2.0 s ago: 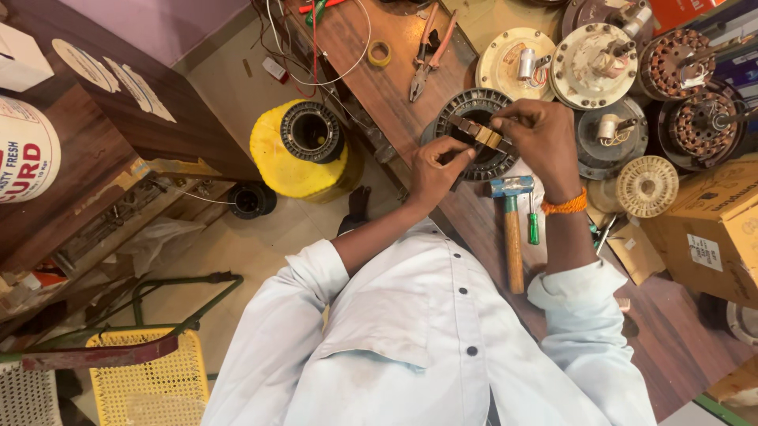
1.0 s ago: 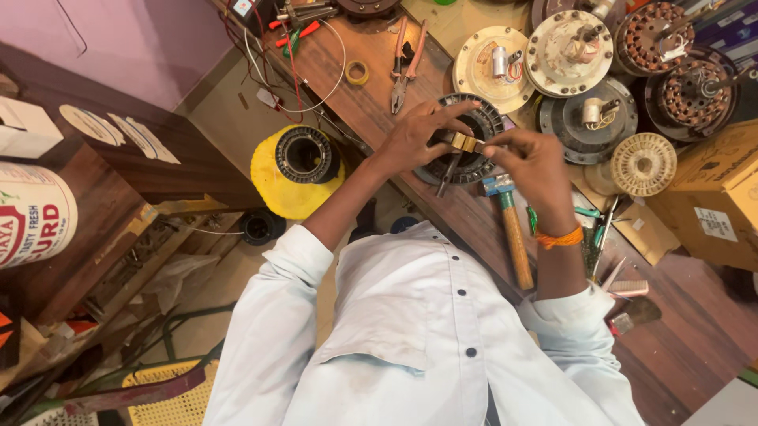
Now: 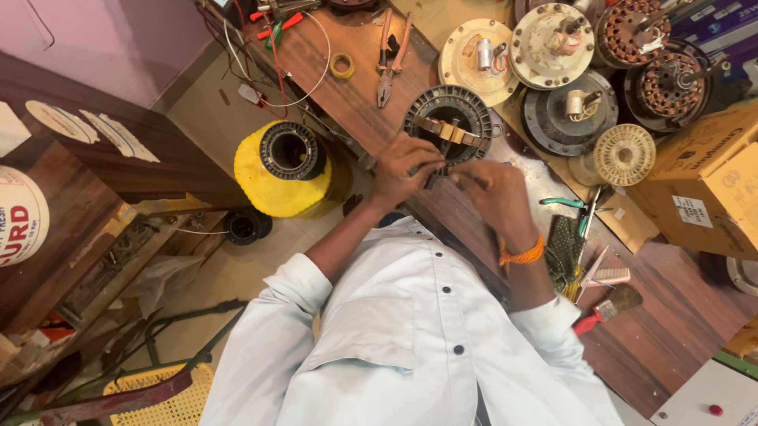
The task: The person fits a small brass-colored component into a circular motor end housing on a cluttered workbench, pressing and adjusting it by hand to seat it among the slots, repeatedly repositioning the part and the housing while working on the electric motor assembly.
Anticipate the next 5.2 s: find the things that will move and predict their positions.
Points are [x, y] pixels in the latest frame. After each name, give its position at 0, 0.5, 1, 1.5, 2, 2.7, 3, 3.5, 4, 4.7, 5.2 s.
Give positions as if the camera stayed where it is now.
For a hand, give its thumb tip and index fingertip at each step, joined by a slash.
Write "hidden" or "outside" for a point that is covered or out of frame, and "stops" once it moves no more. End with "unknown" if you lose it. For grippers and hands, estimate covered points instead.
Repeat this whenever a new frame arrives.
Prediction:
brass-colored motor stator with shaft: [450, 133] [457, 130] [454, 133] [449, 135] [454, 135] [460, 129] [457, 134] [456, 135] [455, 133] [456, 133] [464, 125]
left hand: [440, 166]/[439, 157] [446, 152]/[442, 148] [448, 146]/[437, 132] [444, 153]/[463, 121] [438, 177]/[448, 167] [447, 141]/[434, 134] [448, 144]/[464, 105] [447, 145]/[469, 101] [448, 142]/[468, 92] [452, 179]/[455, 167] [455, 142]/[457, 142]
right hand: [458, 177]/[451, 168] [468, 104]/[470, 101] [512, 102]/[513, 100] [462, 162]/[461, 160] [454, 187]/[452, 182] [483, 103]/[487, 98] [499, 122]/[500, 122] [489, 128]/[490, 132] [508, 125]/[508, 128] [458, 183]/[457, 179] [482, 94]/[486, 94]

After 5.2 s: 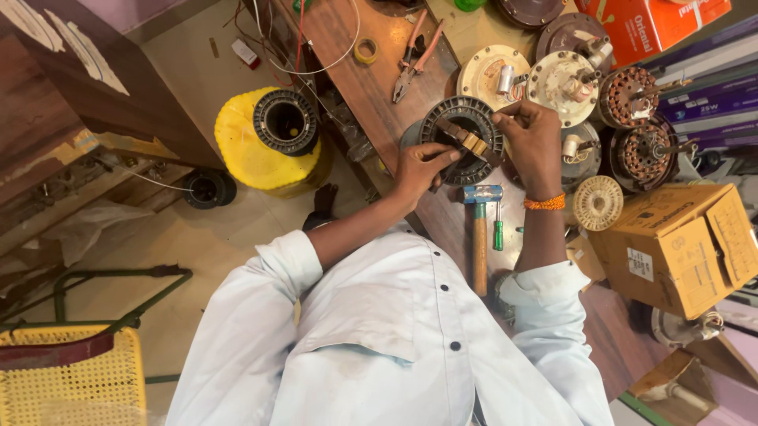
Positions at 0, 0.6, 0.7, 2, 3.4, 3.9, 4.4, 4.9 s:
left hand: [456, 156]/[457, 156] [454, 161]/[460, 137] [454, 159]/[485, 123] outside [339, 37]/[349, 19] outside outside outside
right hand: [494, 117]/[498, 119] [513, 149]/[512, 151] [509, 147]/[508, 149] [443, 209]/[443, 206] [442, 261]/[447, 259] [491, 270]/[495, 263] [475, 262]/[476, 254] [453, 241]/[454, 233]

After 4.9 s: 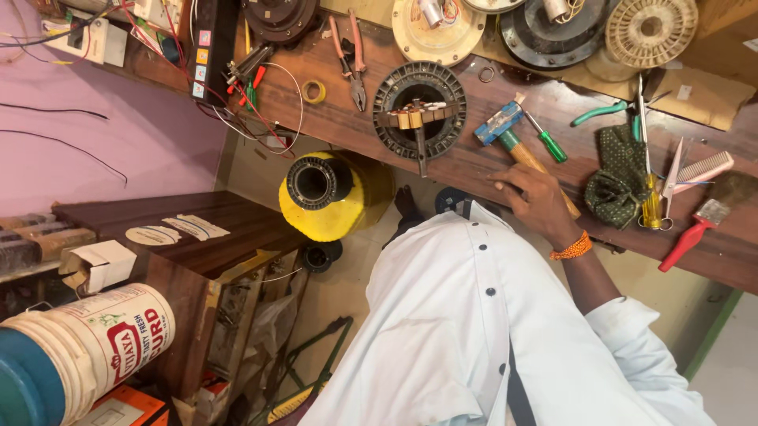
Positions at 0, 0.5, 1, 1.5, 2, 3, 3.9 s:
left hand: [70, 269]/[50, 263] [90, 250]/[70, 244] [75, 255]/[54, 249] [63, 263]/[39, 257] [106, 226]/[73, 221] [434, 150]/[434, 140] [437, 134]/[434, 131]
right hand: [499, 186]/[494, 178] [488, 179]/[484, 171] [486, 187]/[485, 180] [488, 177]/[488, 168] [503, 170]/[496, 166] [465, 130]/[462, 122] [436, 92]/[437, 87]

